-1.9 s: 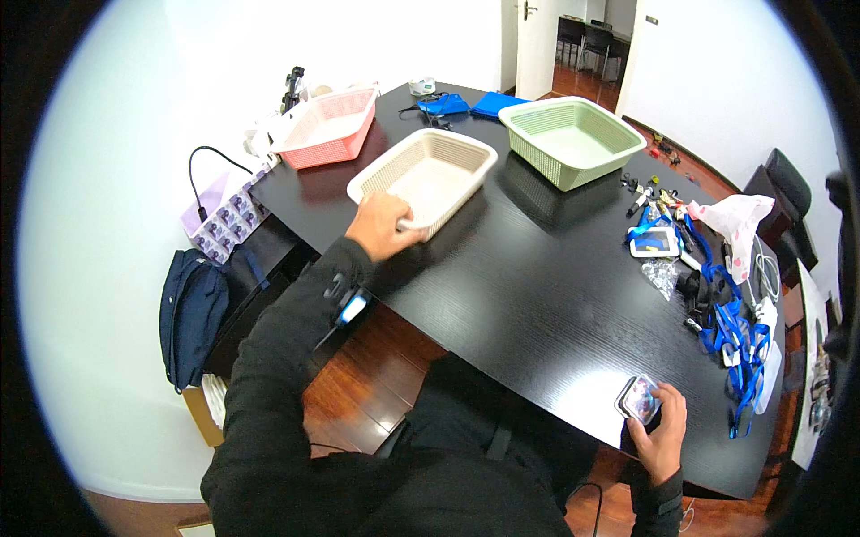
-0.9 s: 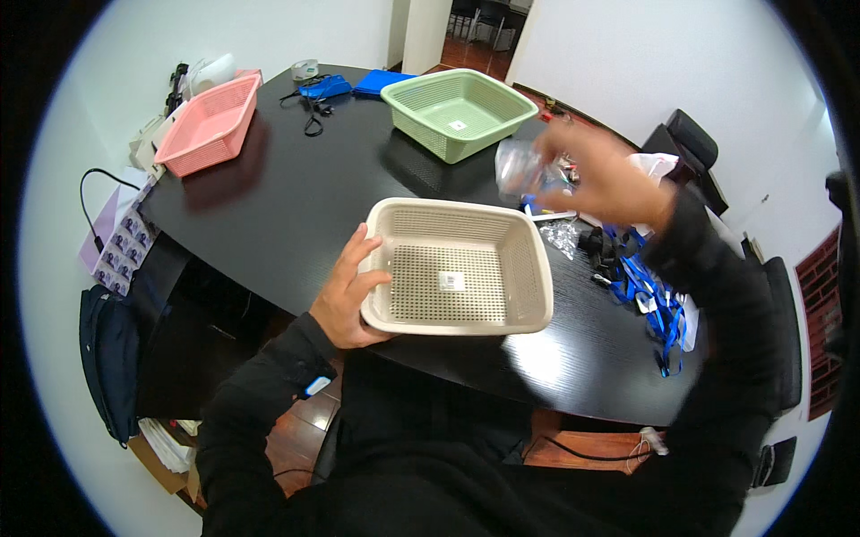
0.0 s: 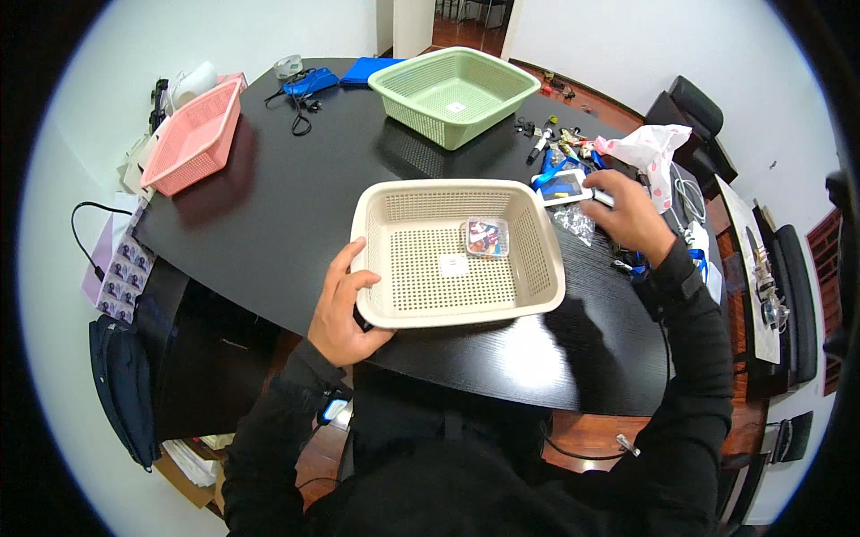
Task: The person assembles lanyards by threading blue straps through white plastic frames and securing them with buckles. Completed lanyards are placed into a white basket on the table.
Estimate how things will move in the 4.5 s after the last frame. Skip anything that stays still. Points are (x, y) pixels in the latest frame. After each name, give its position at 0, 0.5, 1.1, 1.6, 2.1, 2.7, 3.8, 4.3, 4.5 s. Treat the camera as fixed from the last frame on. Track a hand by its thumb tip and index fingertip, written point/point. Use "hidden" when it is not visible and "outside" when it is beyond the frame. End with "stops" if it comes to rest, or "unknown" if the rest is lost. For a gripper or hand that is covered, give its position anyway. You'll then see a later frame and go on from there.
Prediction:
cream plastic basket: (457, 255) (453, 253) (452, 246) (432, 226) (404, 209) stops
small clear box of colorful pins: (486, 238) (483, 235) (481, 233) (439, 200) stops
white badge holder with blue lanyard: (560, 187) (560, 187) (560, 187) (558, 187) (555, 165) (727, 111) (566, 357) (650, 219) (621, 223)
left hand: (393, 320)/(373, 278) (392, 317)/(376, 281) (389, 312)/(372, 278) (369, 288)/(351, 269) (347, 270)/(321, 248) (480, 323)/(468, 249) (546, 237)/(551, 271) (579, 311)/(593, 280) (587, 286)/(601, 224)
right hand: (585, 204)/(589, 185) (517, 271)/(493, 245) (513, 268)/(496, 240) (574, 209)/(569, 173) (579, 168)/(579, 166) (736, 140)/(723, 139) (597, 388)/(590, 368) (652, 267)/(649, 232) (630, 258)/(629, 243)

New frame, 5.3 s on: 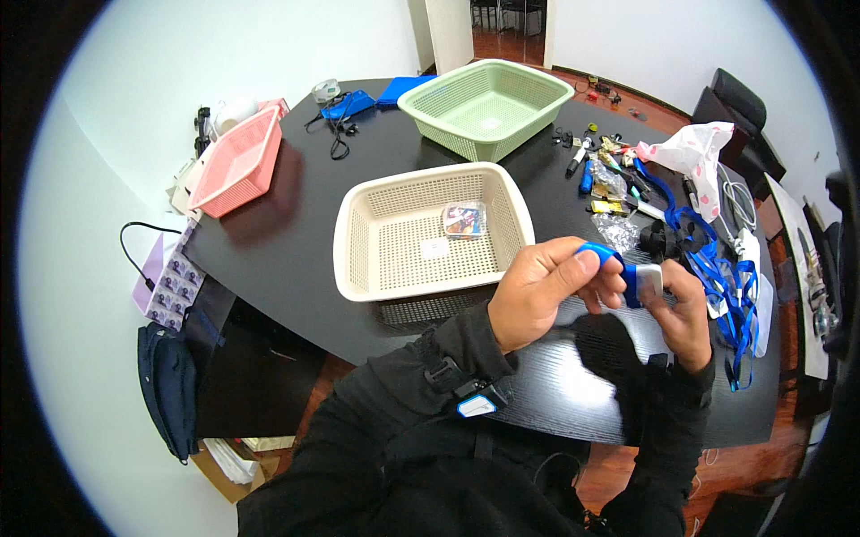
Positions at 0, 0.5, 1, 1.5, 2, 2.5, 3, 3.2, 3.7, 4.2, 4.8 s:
white badge holder with blue lanyard: (629, 282) (635, 331) (630, 285) (647, 287) (700, 257) (639, 338) (640, 336) (635, 338) (651, 360) (639, 318) (637, 308)
left hand: (591, 255)/(614, 274) (617, 320)/(615, 344) (580, 305)/(580, 271) (612, 355)/(619, 265) (628, 362)/(618, 373) (607, 278)/(609, 300) (577, 250)/(591, 278) (579, 251)/(613, 272) (612, 321)/(626, 290) (613, 323)/(622, 319) (611, 326)/(626, 317)
right hand: (644, 297)/(646, 292) (632, 341)/(630, 326) (643, 310)/(639, 289) (647, 312)/(655, 291) (691, 286)/(697, 269) (666, 354)/(657, 348) (663, 339)/(659, 333) (661, 342)/(658, 335) (672, 360)/(664, 359) (660, 309)/(644, 302) (654, 296)/(630, 292)

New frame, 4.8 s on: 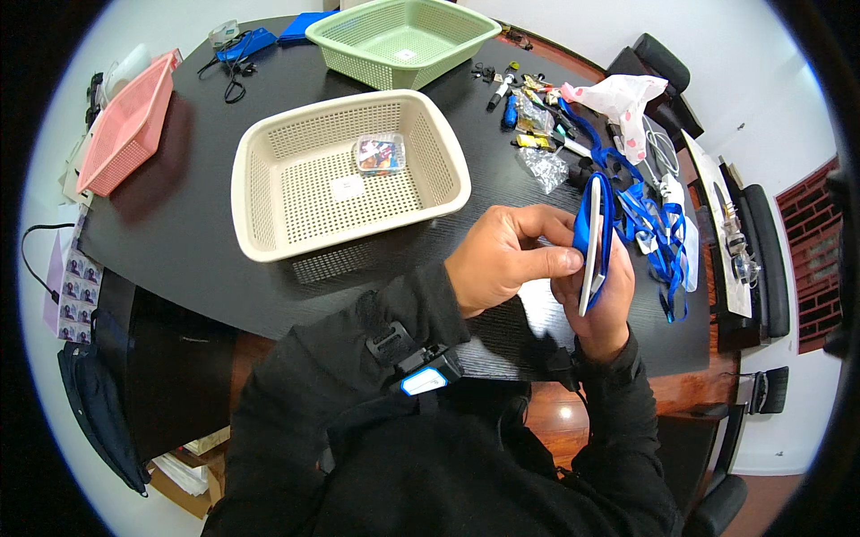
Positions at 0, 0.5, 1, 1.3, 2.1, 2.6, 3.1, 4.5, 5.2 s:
white badge holder with blue lanyard: (593, 243) (591, 233) (572, 214) (574, 221) (576, 210) (613, 181) (632, 163) (665, 148) (644, 219)
left hand: (571, 262)/(584, 252) (574, 256)/(574, 246) (566, 239)/(552, 204) (557, 238)/(555, 203) (547, 229)/(534, 193) (550, 240)/(485, 136) (602, 271)/(592, 241) (645, 245)/(626, 246) (582, 52)/(629, 89)
right hand: (606, 231)/(579, 227) (588, 212)/(580, 200) (565, 194)/(550, 173) (571, 202)/(556, 182) (594, 199)/(586, 183) (628, 198)/(636, 177) (677, 182)/(686, 161) (692, 173)/(718, 159) (644, 231)/(661, 209)

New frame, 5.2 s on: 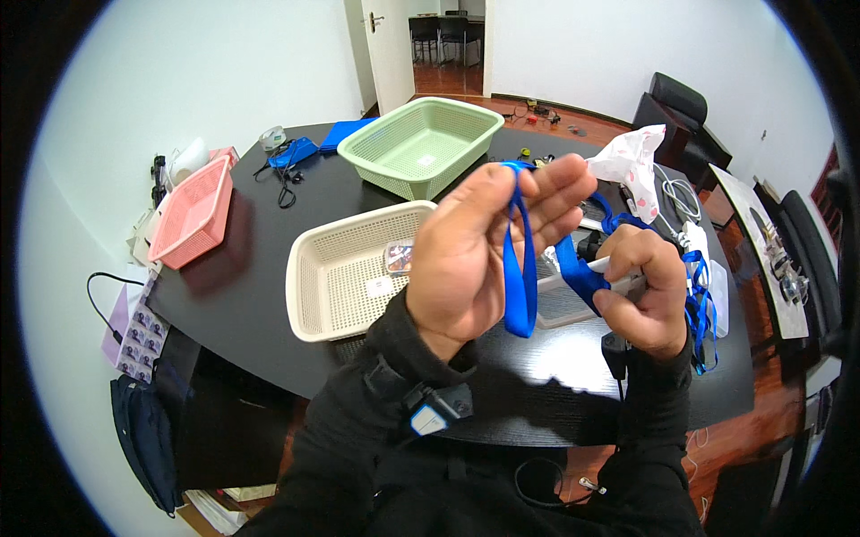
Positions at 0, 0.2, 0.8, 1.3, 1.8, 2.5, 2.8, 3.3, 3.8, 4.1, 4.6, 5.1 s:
white badge holder with blue lanyard: (580, 290) (580, 293) (608, 225) (638, 196) (569, 286) (568, 302) (587, 277) (594, 270) (590, 258) (592, 259) (578, 243) (589, 229)
left hand: (491, 168)/(531, 186) (538, 185)/(573, 192) (565, 232)/(603, 207) (620, 304)/(614, 318) (564, 216)/(574, 240) (581, 230)/(615, 265) (599, 250)/(603, 238) (596, 243)/(593, 222) (588, 235)/(586, 216) (589, 237)/(587, 215) (573, 231)/(572, 203) (573, 249)/(570, 187)
right hand: (602, 298)/(612, 274) (604, 298)/(616, 269) (649, 222)/(661, 201) (668, 215)/(689, 202) (593, 287)/(596, 275) (582, 318)/(600, 303) (590, 313)/(611, 290) (622, 248)/(632, 236) (609, 242)/(614, 226) (616, 245)/(615, 227) (594, 258)/(597, 220) (603, 229)/(610, 216)

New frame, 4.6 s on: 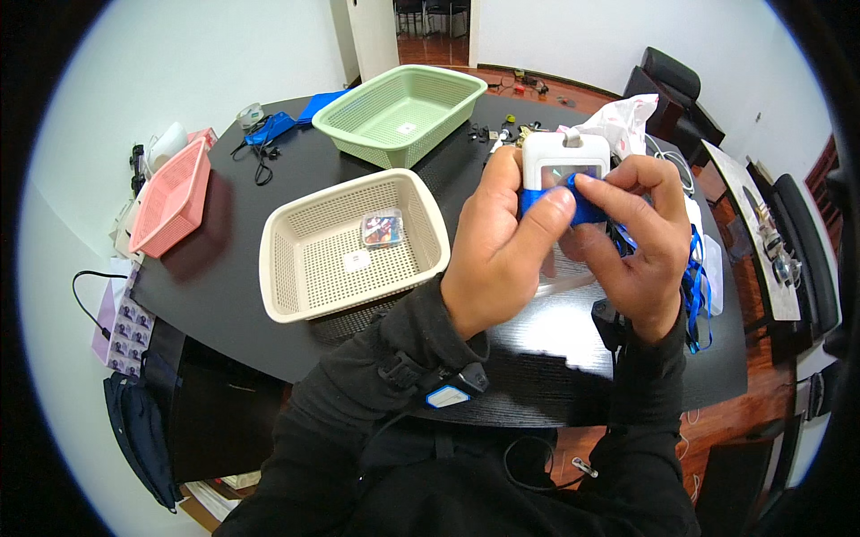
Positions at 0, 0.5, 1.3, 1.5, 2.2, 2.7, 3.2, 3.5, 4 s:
white badge holder with blue lanyard: (566, 209) (578, 194) (568, 196) (569, 197) (560, 173) (552, 170) (575, 178) (577, 179) (589, 186)
left hand: (560, 195)/(558, 165) (560, 216)/(555, 146) (552, 204)/(557, 174) (552, 206)/(560, 172) (552, 213)/(555, 187) (541, 207)/(538, 197) (553, 225)/(544, 213) (554, 218)/(548, 206) (557, 296)/(541, 276)
right hand: (584, 227)/(586, 184) (594, 194)/(601, 180) (566, 232)/(579, 187) (572, 231)/(581, 192) (573, 196)/(575, 191) (576, 191)/(570, 177) (600, 182)/(605, 142) (599, 181)/(604, 138) (619, 166)/(614, 144)

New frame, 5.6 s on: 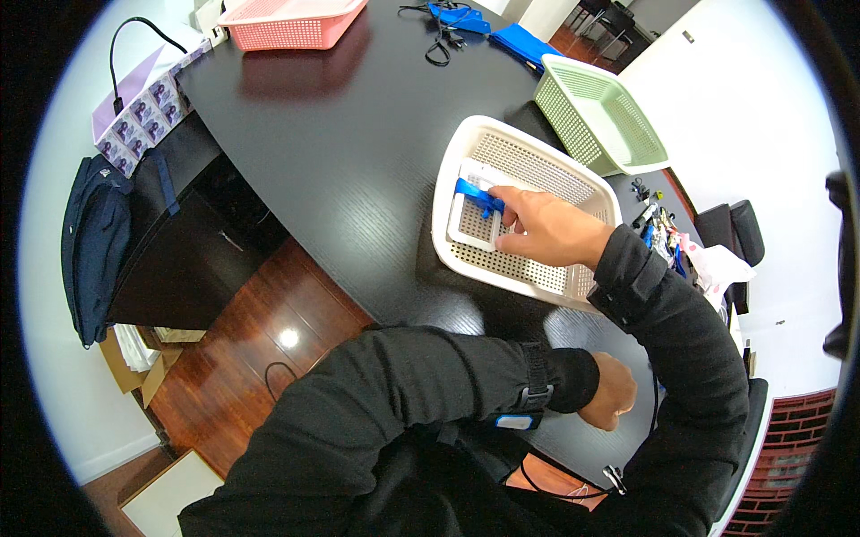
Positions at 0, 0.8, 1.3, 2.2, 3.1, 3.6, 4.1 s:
white badge holder with blue lanyard: (477, 209) (479, 207) (490, 201) (479, 216) (492, 245) stops
blue lanyard strap: hidden hidden hidden hidden (691, 413) (679, 390) (705, 394)
left hand: (605, 415)/(593, 405) (603, 412)/(599, 408) (612, 420)/(610, 412) (603, 425)/(602, 419) (602, 413)/(587, 394) (607, 376)/(591, 361) (605, 389)/(592, 374)
right hand: (500, 241)/(496, 194) (493, 203)/(518, 179) (480, 202)/(506, 198) (504, 258)/(469, 230) (710, 421)/(717, 411) (686, 385)/(689, 395) (736, 382)/(730, 384)

